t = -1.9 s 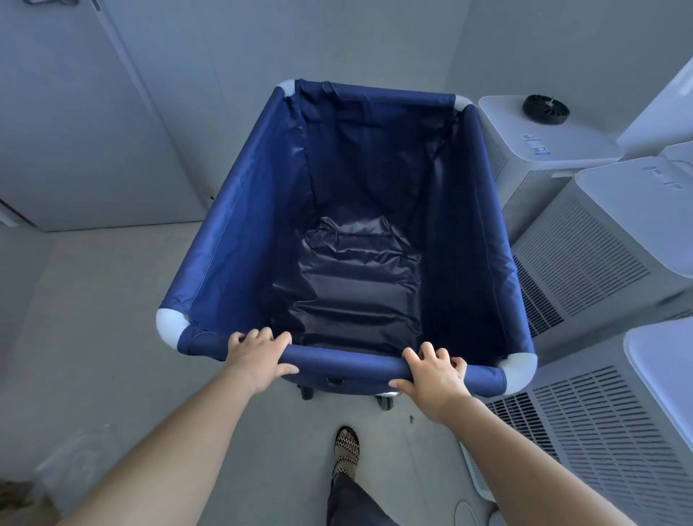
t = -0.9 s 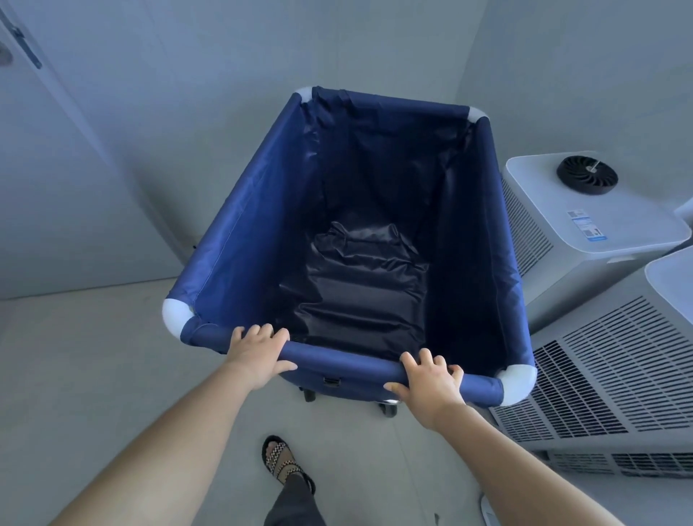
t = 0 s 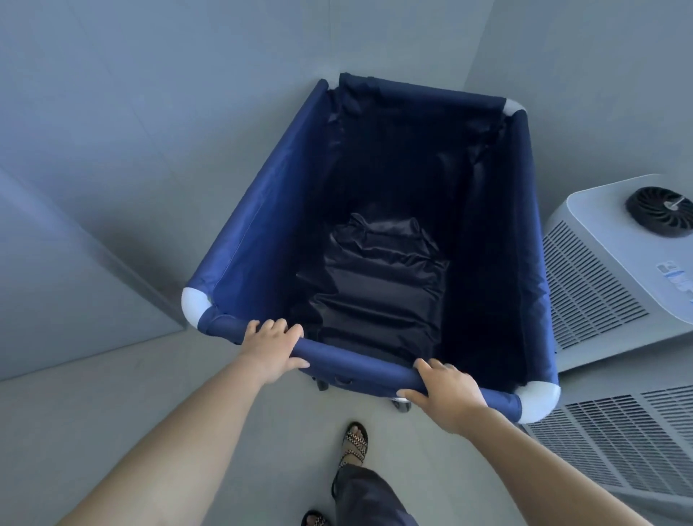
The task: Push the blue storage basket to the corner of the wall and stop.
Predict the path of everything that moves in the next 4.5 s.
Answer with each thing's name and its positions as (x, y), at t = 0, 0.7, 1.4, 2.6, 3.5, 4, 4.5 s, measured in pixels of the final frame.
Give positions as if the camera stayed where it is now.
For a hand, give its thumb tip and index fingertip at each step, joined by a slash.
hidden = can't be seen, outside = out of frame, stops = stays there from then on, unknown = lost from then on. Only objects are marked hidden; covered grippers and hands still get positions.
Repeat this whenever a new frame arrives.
blue fabric storage cart: (384, 244) (380, 230) (319, 240) (230, 293) (139, 260) (129, 246) (122, 246)
left hand: (309, 356)/(296, 334) (300, 379)/(291, 352) (225, 347)/(226, 323) (115, 392)/(125, 362) (34, 309)/(63, 306) (30, 301)/(60, 289) (28, 298)/(55, 277)
right hand: (399, 388)/(415, 372) (393, 388)/(413, 378) (275, 381)/(305, 371) (164, 453)/(208, 449) (52, 391)/(98, 380) (38, 373)/(73, 383) (14, 374)/(50, 374)

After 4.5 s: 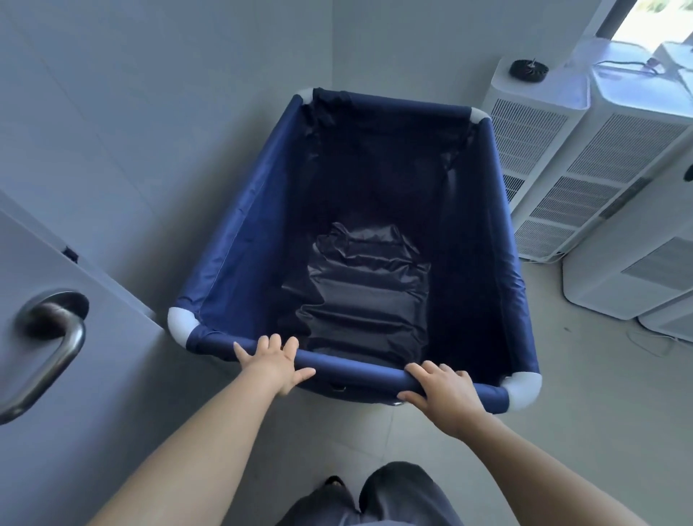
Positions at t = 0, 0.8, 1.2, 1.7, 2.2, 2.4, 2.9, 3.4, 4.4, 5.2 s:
blue fabric storage cart: (368, 247) (376, 190) (379, 167) (372, 151) (365, 141) (362, 134) (352, 126) (349, 123) (375, 111) (385, 109)
left hand: (311, 364)/(290, 345) (319, 289)/(305, 279) (322, 256)/(312, 245) (323, 234)/(310, 234) (315, 225)/(300, 228) (313, 218)/(302, 214) (298, 206)/(287, 198) (294, 202)/(282, 189) (318, 177)/(312, 168) (324, 172)/(317, 164)
right hand: (398, 390)/(407, 375) (395, 312)/(409, 305) (391, 272)/(404, 271) (363, 237)/(380, 249) (351, 236)/(373, 243) (345, 226)/(367, 231) (327, 210)/(350, 219) (337, 211)/(357, 218) (363, 192)/(379, 191) (383, 186)/(396, 184)

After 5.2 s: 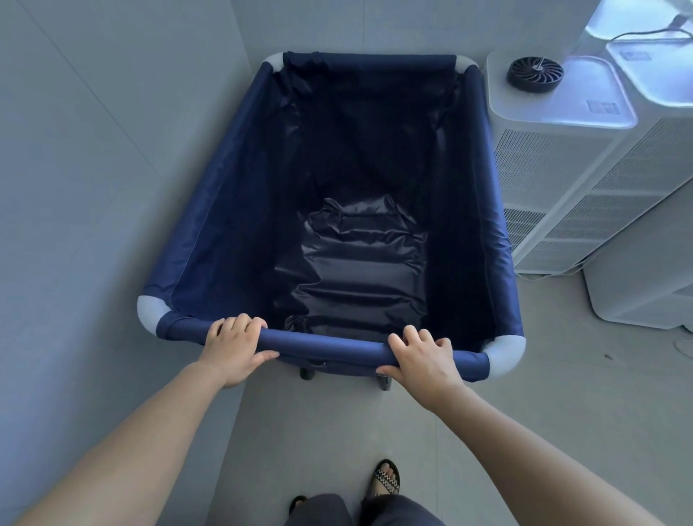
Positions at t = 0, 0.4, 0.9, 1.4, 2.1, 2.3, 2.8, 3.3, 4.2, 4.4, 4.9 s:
blue fabric storage cart: (351, 217) (349, 201) (346, 209) (349, 221) (338, 202) (331, 200) (322, 197) (322, 195) stops
left hand: (277, 346)/(263, 325) (271, 330)/(259, 311) (280, 347)/(265, 327) (288, 362)/(271, 341) (273, 332)/(261, 312) (271, 330)/(262, 312) (267, 318)/(257, 316) (267, 322)/(259, 315) stops
right hand: (377, 363)/(396, 343) (370, 348)/(388, 328) (379, 365)/(395, 343) (389, 380)/(403, 357) (370, 348)/(385, 329) (369, 349)/(384, 330) (356, 348)/(381, 338) (355, 338)/(384, 334) (345, 322)/(364, 332) (347, 325)/(366, 335) (354, 337)/(371, 338)

